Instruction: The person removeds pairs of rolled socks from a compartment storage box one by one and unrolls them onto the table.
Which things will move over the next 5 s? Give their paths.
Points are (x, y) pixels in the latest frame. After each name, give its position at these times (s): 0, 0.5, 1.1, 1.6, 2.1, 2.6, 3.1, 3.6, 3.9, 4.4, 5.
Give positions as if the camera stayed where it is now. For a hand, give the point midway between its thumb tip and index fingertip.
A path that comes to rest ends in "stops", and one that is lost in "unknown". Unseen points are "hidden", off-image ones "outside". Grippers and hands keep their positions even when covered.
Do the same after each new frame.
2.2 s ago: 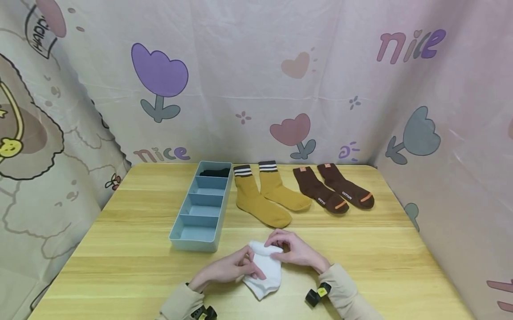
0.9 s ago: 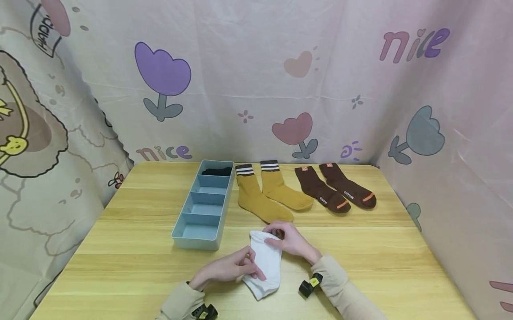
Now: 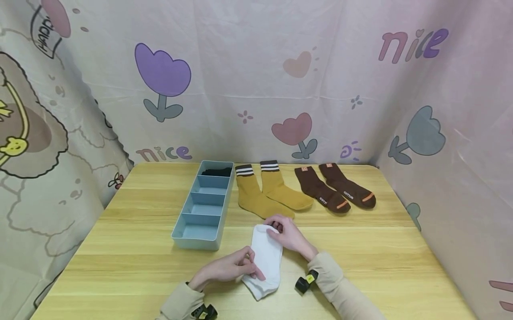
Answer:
white ankle sock: (267, 259) (267, 257) (266, 258) (269, 256) (269, 260) (269, 260) (265, 264) (266, 264) (267, 262) (275, 256) (287, 252)
left hand: (248, 270) (248, 270) (245, 264) (243, 258) (240, 252) (238, 242) (238, 233) (239, 234) (244, 230) (248, 225) (255, 233)
right hand: (261, 230) (264, 229) (271, 239) (284, 248) (293, 268) (290, 276) (283, 290) (284, 289) (284, 288) (293, 281) (316, 277)

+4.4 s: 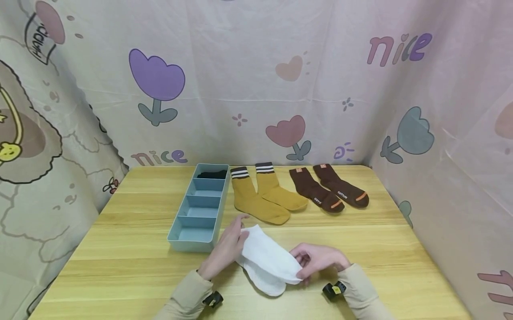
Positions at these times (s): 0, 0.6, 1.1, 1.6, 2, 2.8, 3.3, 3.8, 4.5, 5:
white ankle sock: (271, 255) (282, 251) (290, 250) (294, 251) (294, 251) (287, 253) stops
left hand: (243, 226) (251, 234) (264, 239) (268, 241) (267, 237) (245, 230) (215, 221) (186, 216) (175, 209) (174, 210)
right hand: (289, 280) (312, 276) (317, 275) (316, 270) (315, 265) (293, 238) (268, 223) (247, 215) (226, 205) (214, 189)

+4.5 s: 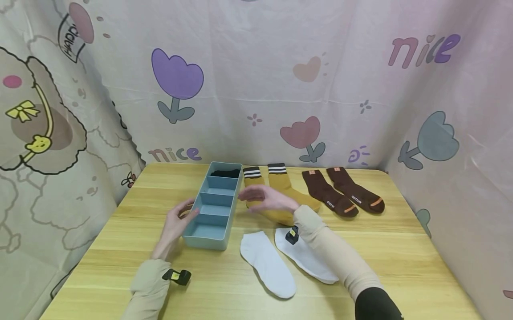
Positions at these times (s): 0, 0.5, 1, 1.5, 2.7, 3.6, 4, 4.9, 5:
blue compartment storage box: (215, 205) (215, 206) (216, 212) (217, 217) (217, 217) (216, 216) (214, 216) (210, 213) (210, 213)
black sock: (225, 173) (225, 173) (225, 173) (222, 181) (221, 181) (226, 180) (246, 188) (342, 241) (343, 242)
left hand: (189, 205) (188, 206) (189, 214) (190, 220) (189, 220) (189, 219) (187, 218) (292, 236) (306, 241)
right hand: (238, 204) (227, 187) (218, 180) (212, 180) (210, 186) (214, 173) (240, 183) (336, 237) (337, 238)

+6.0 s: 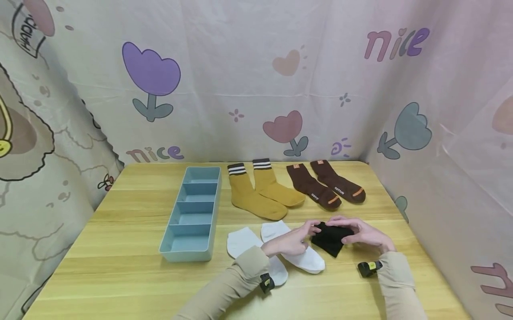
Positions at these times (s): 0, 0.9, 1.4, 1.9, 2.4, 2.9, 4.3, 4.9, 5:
black sock: (330, 238) (331, 236) (331, 235) (331, 235) (332, 237) (334, 237) (334, 235) (340, 239) (342, 240)
left hand: (310, 237) (316, 241) (320, 241) (319, 243) (325, 246) (325, 245) (324, 244) (330, 248) (330, 250)
right hand: (332, 234) (328, 226) (328, 222) (326, 226) (324, 223) (324, 219) (322, 213) (327, 217) (328, 218)

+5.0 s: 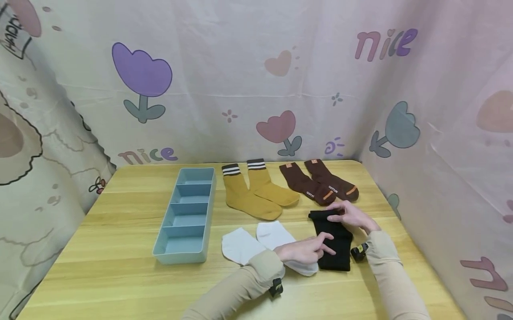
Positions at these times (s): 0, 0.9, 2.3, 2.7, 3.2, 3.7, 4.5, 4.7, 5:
black sock: (336, 238) (334, 241) (333, 240) (334, 240) (334, 239) (334, 236) (346, 226) stops
left hand: (325, 248) (326, 255) (325, 257) (325, 258) (325, 258) (330, 261) (339, 254) (335, 249) (328, 241)
right hand: (322, 216) (321, 214) (323, 210) (323, 210) (319, 207) (326, 203) (353, 188) stops

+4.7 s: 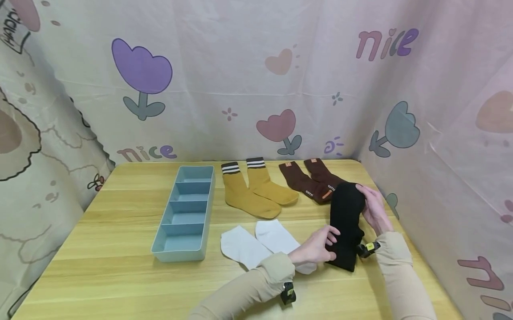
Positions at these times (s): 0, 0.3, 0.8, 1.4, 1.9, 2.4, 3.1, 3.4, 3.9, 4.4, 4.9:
black sock: (346, 226) (345, 226) (341, 234) (343, 237) (338, 233) (332, 235) (330, 241) (330, 242) (333, 237) (352, 228) (354, 227)
black sock: (348, 233) (347, 233) (342, 239) (343, 242) (337, 238) (330, 240) (328, 245) stops
left hand: (334, 249) (327, 241) (312, 227) (314, 232) (306, 212) (294, 211) (295, 210) (293, 209) (298, 204) (311, 203) (313, 216)
right hand: (354, 188) (355, 189) (363, 198) (360, 210) (367, 226) (361, 240) (366, 255) (366, 258) (372, 252) (388, 229) (384, 231)

